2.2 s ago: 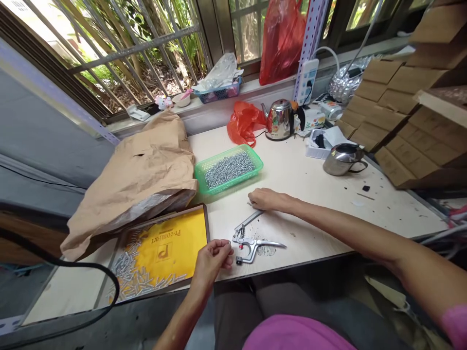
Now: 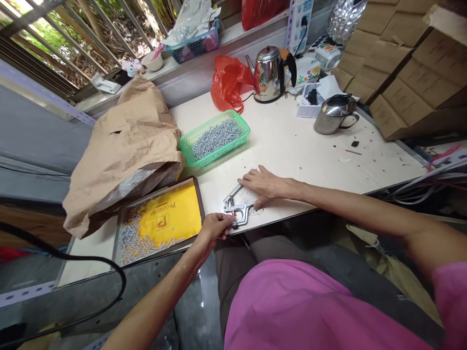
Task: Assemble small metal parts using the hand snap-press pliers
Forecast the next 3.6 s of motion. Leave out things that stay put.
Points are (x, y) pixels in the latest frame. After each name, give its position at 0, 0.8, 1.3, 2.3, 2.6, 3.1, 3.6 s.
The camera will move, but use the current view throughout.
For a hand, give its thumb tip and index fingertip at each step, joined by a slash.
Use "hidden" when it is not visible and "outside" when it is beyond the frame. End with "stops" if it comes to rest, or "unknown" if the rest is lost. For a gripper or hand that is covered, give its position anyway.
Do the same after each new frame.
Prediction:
metal snap-press pliers: (240, 208) (249, 200) (252, 193) (238, 213) stops
left hand: (240, 217)/(235, 223) (252, 207)/(245, 186) (254, 196)/(251, 193) (278, 234)/(275, 224) (169, 243)/(175, 242) (146, 248)/(149, 246) (200, 218)/(200, 218)
right hand: (254, 206)/(239, 184) (263, 205)/(254, 186) (257, 193)/(260, 191) (234, 220)/(239, 221) (217, 212)/(215, 215) (218, 174)/(213, 166) (257, 205)/(253, 206)

